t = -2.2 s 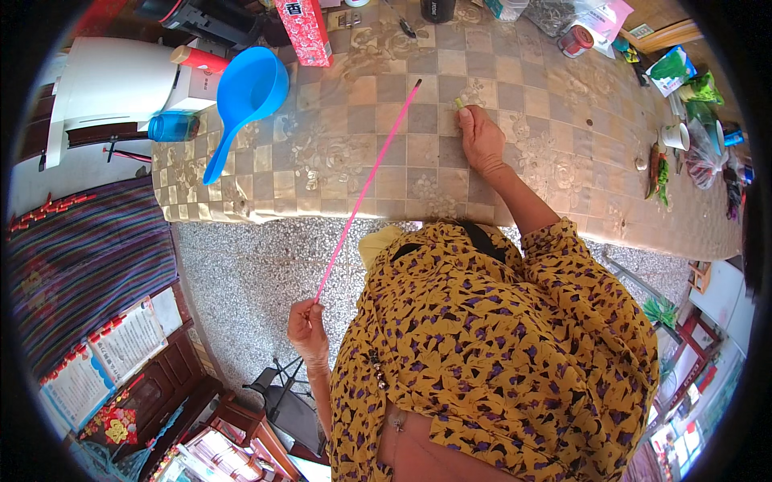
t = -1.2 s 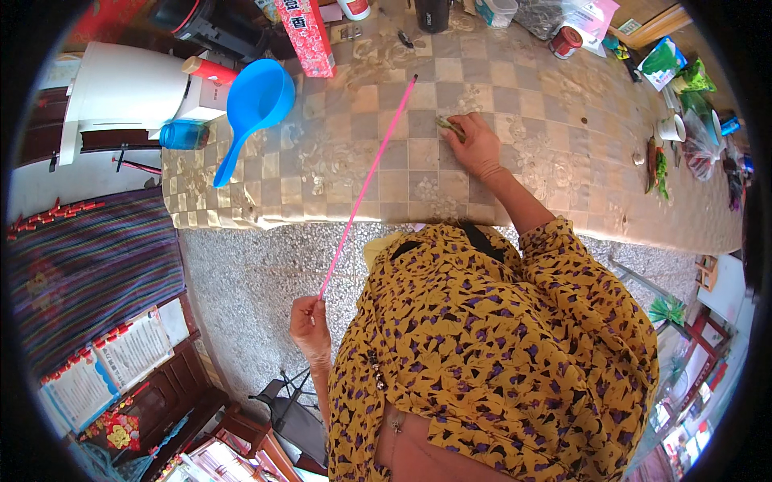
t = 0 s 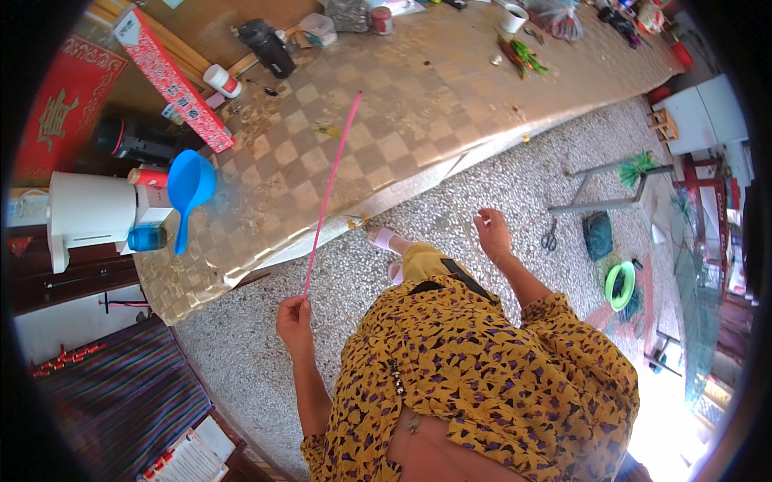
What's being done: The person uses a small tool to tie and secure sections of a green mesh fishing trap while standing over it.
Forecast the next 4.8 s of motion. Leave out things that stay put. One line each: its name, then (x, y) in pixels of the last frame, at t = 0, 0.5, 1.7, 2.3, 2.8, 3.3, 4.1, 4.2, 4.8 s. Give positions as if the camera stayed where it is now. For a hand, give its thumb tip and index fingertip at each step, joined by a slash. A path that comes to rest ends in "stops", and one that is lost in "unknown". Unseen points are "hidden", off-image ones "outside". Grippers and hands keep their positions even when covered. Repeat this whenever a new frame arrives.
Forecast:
long pink incense stick: (326, 200) (351, 204) (452, 92) (520, 83) (572, 222) (570, 330) (574, 377) (570, 385) (558, 404)
left hand: (306, 302)/(303, 300) (316, 301)/(311, 297) (420, 165)/(421, 164) (488, 148)/(490, 146) (480, 178)/(479, 178) (464, 184)/(464, 185) (696, 300)/(690, 310) (693, 320)/(687, 329) (693, 332)/(688, 340)
right hand: (477, 219)/(481, 214) (462, 232)/(464, 227) (446, 181)/(443, 177) (483, 161)/(485, 159) (541, 269)/(540, 268) (523, 327)/(521, 329) (547, 354)/(547, 355) (546, 360)/(546, 360) (540, 370)/(540, 370)

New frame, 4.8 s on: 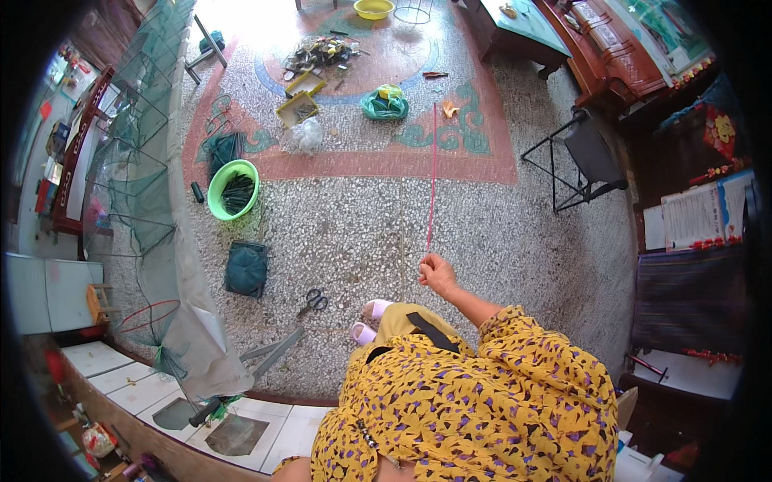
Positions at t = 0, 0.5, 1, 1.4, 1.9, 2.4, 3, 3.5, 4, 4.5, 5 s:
long pink incense stick: (434, 183) (469, 202) (484, 213) (484, 180) (486, 154) (472, 120) (407, 66) (391, 56) (368, 22) (337, 6) outside
left hand: outside outside outside (270, 440)/(298, 459) (213, 234)/(238, 275) (269, 74)/(288, 79) (294, 55)/(303, 64) (319, 28)/(321, 36) (345, 25)/(347, 29) (362, 15)/(362, 19) (360, 3)/(359, 4)
right hand: (421, 266)/(420, 265) (437, 280)/(437, 279) (452, 285)/(452, 282) (455, 254)/(457, 251) (466, 216)/(466, 213) (451, 177)/(451, 177) (406, 109)/(407, 113) (405, 87)/(408, 90) (384, 49)/(385, 52) (363, 14)/(364, 16) outside

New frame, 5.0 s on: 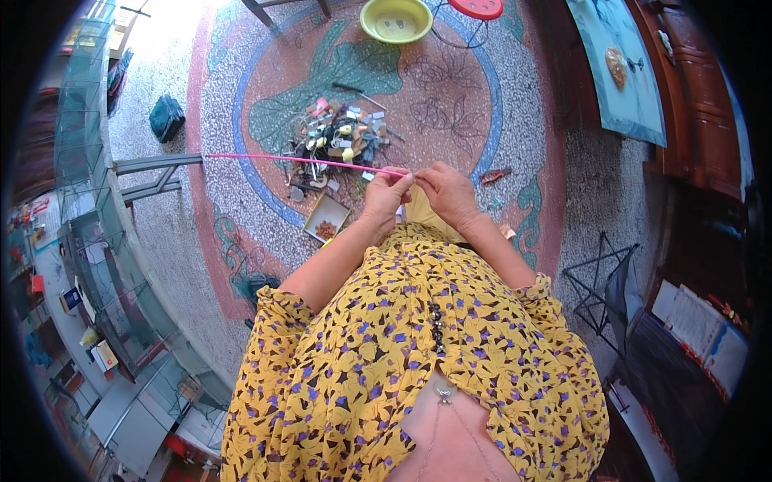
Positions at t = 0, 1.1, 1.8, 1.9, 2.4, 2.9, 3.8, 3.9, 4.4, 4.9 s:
long pink incense stick: (308, 160) (239, 76) (223, 34) (222, 28) (237, 31) (234, 35) stops
left hand: (411, 174)/(407, 172) (284, 29)/(285, 31) outside outside outside stops
right hand: (421, 183)/(419, 176) (495, 63)/(495, 61) unknown

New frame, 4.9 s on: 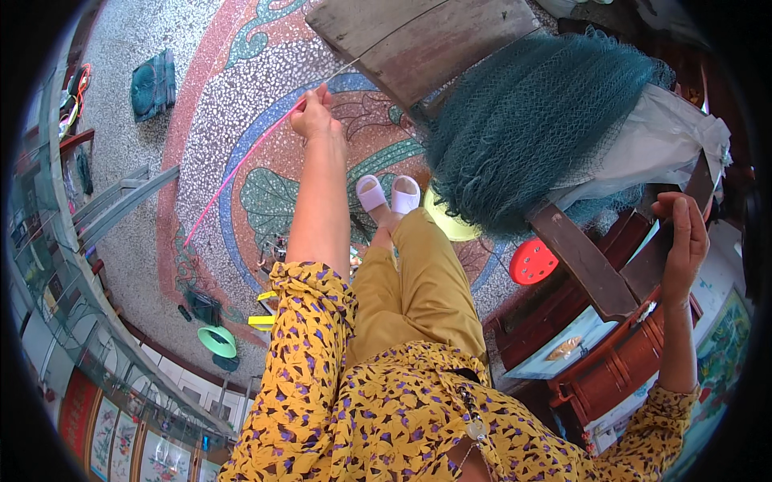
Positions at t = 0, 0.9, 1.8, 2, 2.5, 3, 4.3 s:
long pink incense stick: (236, 169) (256, 186) (269, 200) (272, 208) (266, 214) (262, 223) (272, 203)
left hand: (308, 89)/(308, 91) (315, 101)/(317, 101) (321, 111)/(328, 107) (325, 118)/(328, 115) (321, 125)/(323, 124) (326, 123)/(326, 124) (328, 129)/(332, 126)
right hand: (683, 202)/(663, 197) (690, 215)/(671, 209) (686, 243)/(666, 239) (683, 259)/(666, 255) (674, 288)/(660, 283) (673, 300)/(660, 294) (661, 326)/(650, 318)

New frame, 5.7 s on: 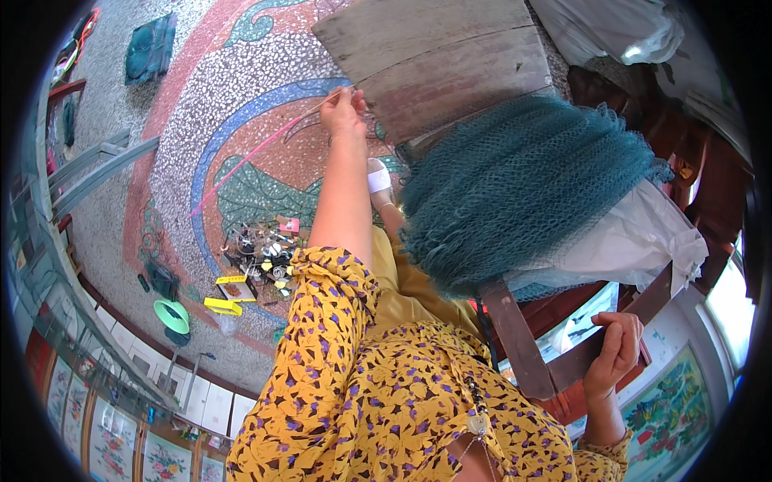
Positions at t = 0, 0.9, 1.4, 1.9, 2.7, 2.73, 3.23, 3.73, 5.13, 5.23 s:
long pink incense stick: (251, 155) (268, 140) (276, 135) (266, 170) stops
left hand: (345, 87)/(341, 88) (345, 89)/(342, 91) (346, 89)/(341, 91) (366, 152)/(365, 150) (316, 274)/(314, 271) (317, 277)/(316, 274) (339, 336)/(339, 326) (349, 369)/(343, 350) (254, 405)/(254, 392) (246, 401)/(246, 389)
right hand: (615, 322)/(604, 319) (614, 323)/(602, 322) (614, 323)/(602, 320) (616, 306)/(606, 294) (647, 127)/(648, 106) (641, 115)/(641, 92) (292, 332)/(280, 324) (345, 404)/(356, 384) (237, 386)/(246, 381) (226, 380)/(235, 376)

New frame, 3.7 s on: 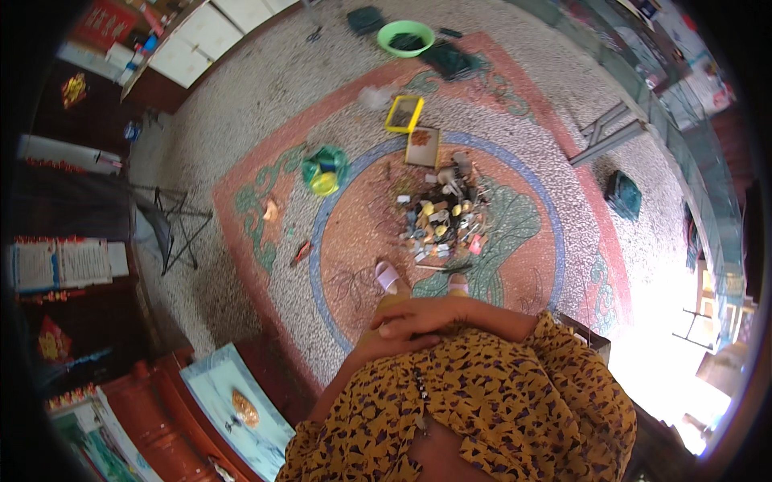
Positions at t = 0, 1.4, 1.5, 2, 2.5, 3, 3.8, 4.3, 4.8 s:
small dark netting needle: hidden hidden hidden hidden hidden hidden (652, 50) (677, 31) (621, 1)
left hand: (431, 341)/(429, 323) (322, 119)/(334, 125) (331, 106)/(341, 114) (374, 36)/(381, 45) (416, 16)/(422, 25) (513, 19)/(513, 29) outside (615, 9)/(617, 11) (613, 3)/(611, 6)
right hand: (385, 332)/(375, 326) (344, 97)/(338, 111) (360, 87)/(352, 99) (415, 53)/(404, 58) (482, 45)/(476, 48) (642, 28)/(648, 35) (651, 48)/(653, 50) unknown

